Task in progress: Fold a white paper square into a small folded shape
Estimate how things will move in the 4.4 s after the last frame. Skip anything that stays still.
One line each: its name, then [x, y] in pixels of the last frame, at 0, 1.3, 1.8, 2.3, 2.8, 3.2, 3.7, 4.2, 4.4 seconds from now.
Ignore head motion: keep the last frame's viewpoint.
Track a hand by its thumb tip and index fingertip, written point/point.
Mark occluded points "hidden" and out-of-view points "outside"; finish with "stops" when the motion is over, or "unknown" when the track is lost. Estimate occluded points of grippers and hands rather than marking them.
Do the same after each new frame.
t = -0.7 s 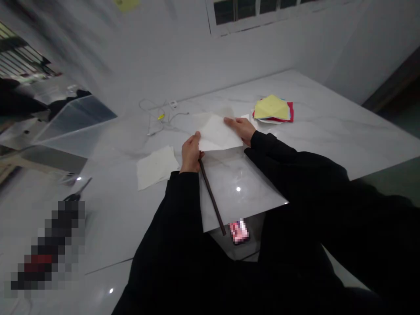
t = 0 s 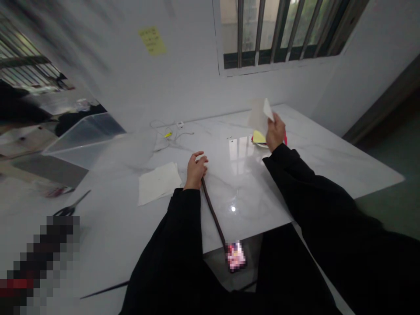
white paper square: [261, 116] [272, 133] stops
white paper square: [159, 182] [159, 182] [157, 178] [192, 147] [216, 156] [218, 157] stops
left hand: [208, 156]/[204, 154] [180, 180]/[169, 166] [165, 175]/[163, 166] [185, 144]/[186, 141] [213, 153]/[211, 150] [216, 158]/[212, 154] [218, 158]/[214, 153] [215, 156]/[214, 161] [216, 156]/[214, 161]
right hand: [266, 117]/[262, 110] [220, 157]/[218, 155] [222, 154]/[219, 155] [218, 154]/[214, 153] [221, 153]/[223, 152] [225, 147]/[225, 154] [220, 158]/[222, 158] stops

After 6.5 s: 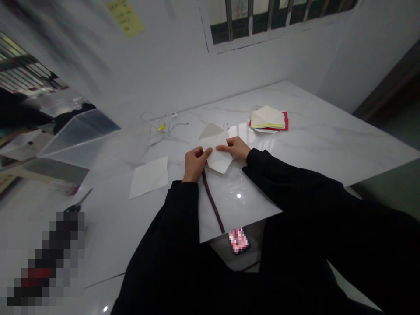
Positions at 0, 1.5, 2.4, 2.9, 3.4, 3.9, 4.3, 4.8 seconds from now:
white paper square: [215, 147] [216, 134] [211, 139] [212, 138] [216, 132] [212, 137] [205, 136] [204, 136]
left hand: [213, 149]/[210, 154] [217, 149]/[213, 146] [214, 146]/[210, 143] [214, 145]/[211, 145] [208, 141]/[206, 150] [214, 145]/[211, 146] [207, 142]/[205, 148] [207, 142]/[205, 147]

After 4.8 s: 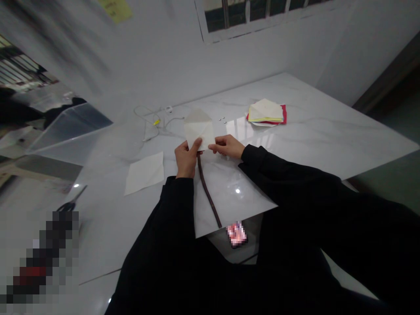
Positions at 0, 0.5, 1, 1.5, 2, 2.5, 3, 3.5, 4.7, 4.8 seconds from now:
white paper square: [199, 130] [206, 131] [200, 131] [209, 137] [206, 140] [207, 144] stops
left hand: [202, 137]/[201, 143] [208, 138]/[205, 142] [203, 138]/[202, 144] [208, 141]/[205, 141] [206, 140]/[197, 136] [208, 144]/[199, 136] [208, 141]/[205, 137] [209, 143]/[206, 139] stops
right hand: [206, 147]/[213, 153] [205, 152]/[212, 152] [204, 149]/[210, 153] [207, 138]/[216, 143] [210, 129]/[213, 140] [207, 142]/[211, 146] [210, 140]/[211, 141] [210, 136]/[214, 142] [209, 140]/[215, 144] [209, 140]/[216, 144]

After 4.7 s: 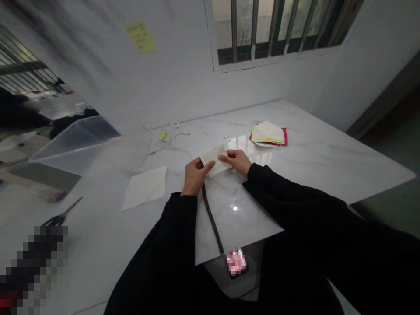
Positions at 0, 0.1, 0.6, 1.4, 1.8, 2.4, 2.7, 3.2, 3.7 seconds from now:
left hand: [217, 161]/[212, 156] [217, 162]/[212, 156] [217, 162]/[213, 156] [217, 161]/[215, 160] [213, 158]/[211, 157] [209, 157]/[208, 157] [212, 159]/[211, 157] [221, 166]/[219, 164] [209, 159]/[208, 157]
right hand: [217, 157]/[221, 161] [216, 157]/[222, 161] [218, 156]/[223, 161] [216, 157]/[225, 161] [217, 158]/[226, 167] [218, 158]/[220, 167] [217, 158]/[223, 166] [223, 149]/[227, 159] [234, 142]/[234, 146]

